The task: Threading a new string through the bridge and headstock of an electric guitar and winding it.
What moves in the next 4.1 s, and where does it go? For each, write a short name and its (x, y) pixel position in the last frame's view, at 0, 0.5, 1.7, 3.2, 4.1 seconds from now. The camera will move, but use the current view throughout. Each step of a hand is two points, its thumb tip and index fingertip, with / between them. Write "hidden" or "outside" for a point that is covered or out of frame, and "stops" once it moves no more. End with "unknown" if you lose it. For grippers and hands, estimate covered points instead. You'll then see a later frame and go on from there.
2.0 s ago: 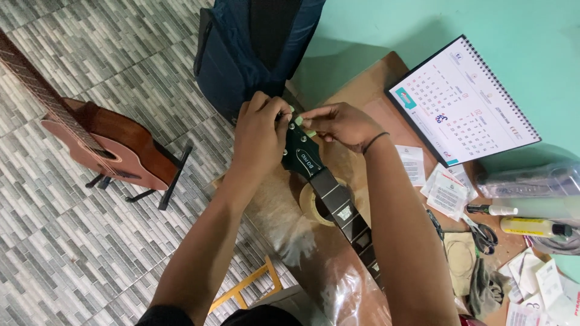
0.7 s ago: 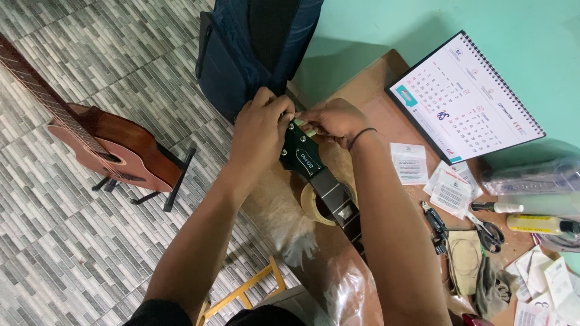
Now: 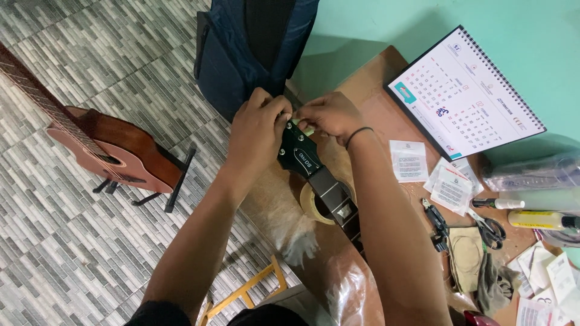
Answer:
thin metal guitar string: hidden hidden hidden (340, 178) (307, 115)
right hand: (297, 114)/(298, 120) (297, 115)/(297, 118) (298, 118)/(295, 116) (352, 155)/(352, 166) (300, 122)/(298, 105)

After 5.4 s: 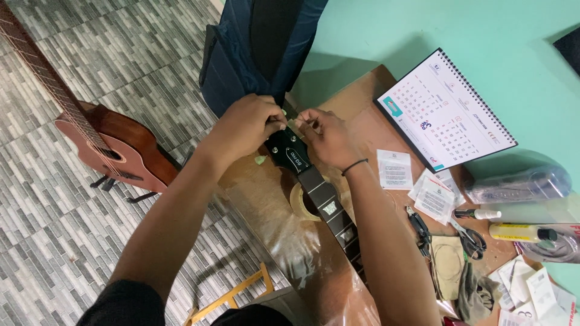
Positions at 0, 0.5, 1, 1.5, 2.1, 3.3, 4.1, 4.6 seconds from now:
right hand: (299, 124)/(299, 126) (293, 122)/(290, 119) (291, 121)/(289, 119) (292, 118)/(289, 118) (290, 115)/(293, 123) (291, 116)/(300, 131) (289, 118)/(297, 132) (290, 127)/(290, 122)

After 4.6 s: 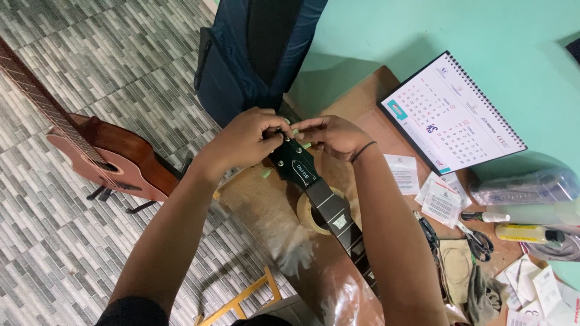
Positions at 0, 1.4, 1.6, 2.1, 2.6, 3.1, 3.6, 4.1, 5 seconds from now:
left hand: (283, 137)/(286, 137) (287, 137)/(289, 137) (287, 139)/(289, 140) (287, 137)/(289, 138) (287, 138)/(287, 140) (288, 140)/(287, 140) (290, 125)/(288, 142) stops
right hand: (295, 138)/(294, 132) (298, 135)/(295, 123) (301, 130)/(297, 128) (292, 126)/(300, 141) (303, 129)/(298, 133) (295, 134)/(294, 135) (294, 125)/(297, 140) stops

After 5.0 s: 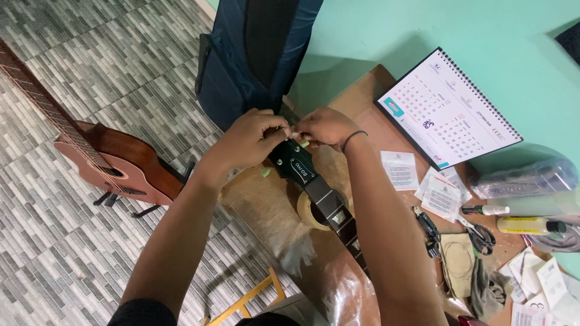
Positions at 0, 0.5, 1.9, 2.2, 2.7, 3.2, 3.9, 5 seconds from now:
thin metal guitar string: hidden (342, 199) (327, 157) (302, 142) (359, 228) (364, 260) (355, 240) (347, 238)
left hand: (289, 125)/(288, 139) (290, 136)/(288, 138) (291, 204)/(283, 203) (290, 199)/(279, 216) (290, 201)/(278, 222) (306, 136)/(294, 129) (299, 140)/(292, 142) (294, 138)/(292, 145)
right hand: (292, 128)/(296, 137) (356, 213)/(356, 214) (342, 162)/(342, 163) (299, 135)/(296, 130) (374, 247)/(373, 225) outside/(409, 317) outside/(415, 325) outside/(410, 314)

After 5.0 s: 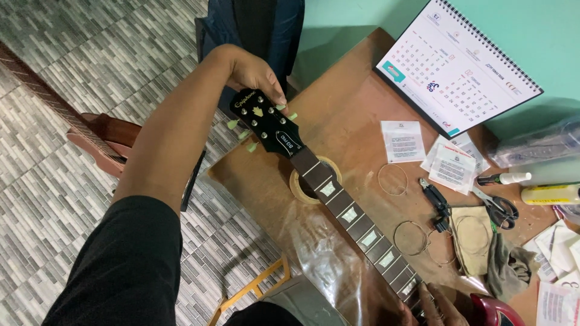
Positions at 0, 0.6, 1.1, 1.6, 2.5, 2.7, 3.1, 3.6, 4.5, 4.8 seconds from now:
thin metal guitar string: (353, 210) (353, 210) (352, 210) (351, 208) (335, 183) stops
left hand: (284, 102)/(285, 113) (295, 113)/(276, 102) (290, 105)/(283, 114) (286, 101)/(288, 111) (288, 101)/(287, 112) (287, 102)/(285, 110) (289, 95)/(288, 111) (279, 100)/(290, 111) (286, 103)/(284, 107) (285, 105)/(282, 106)

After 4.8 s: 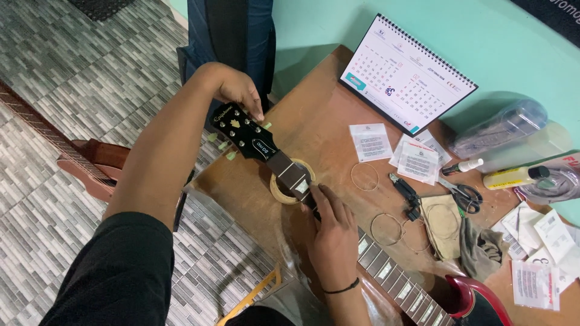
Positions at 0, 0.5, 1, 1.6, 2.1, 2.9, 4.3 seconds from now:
left hand: (261, 119)/(259, 120) (262, 125)/(258, 121) (264, 123)/(252, 121) (271, 128)/(266, 128) (274, 132)/(263, 127) (274, 130)/(266, 126) (278, 137)/(261, 127)
right hand: (304, 207)/(312, 186) (302, 209)/(311, 187) (303, 210)/(315, 189) (306, 211)/(314, 192) (304, 210)/(318, 192) (304, 212)/(315, 202) (304, 212)/(319, 192)

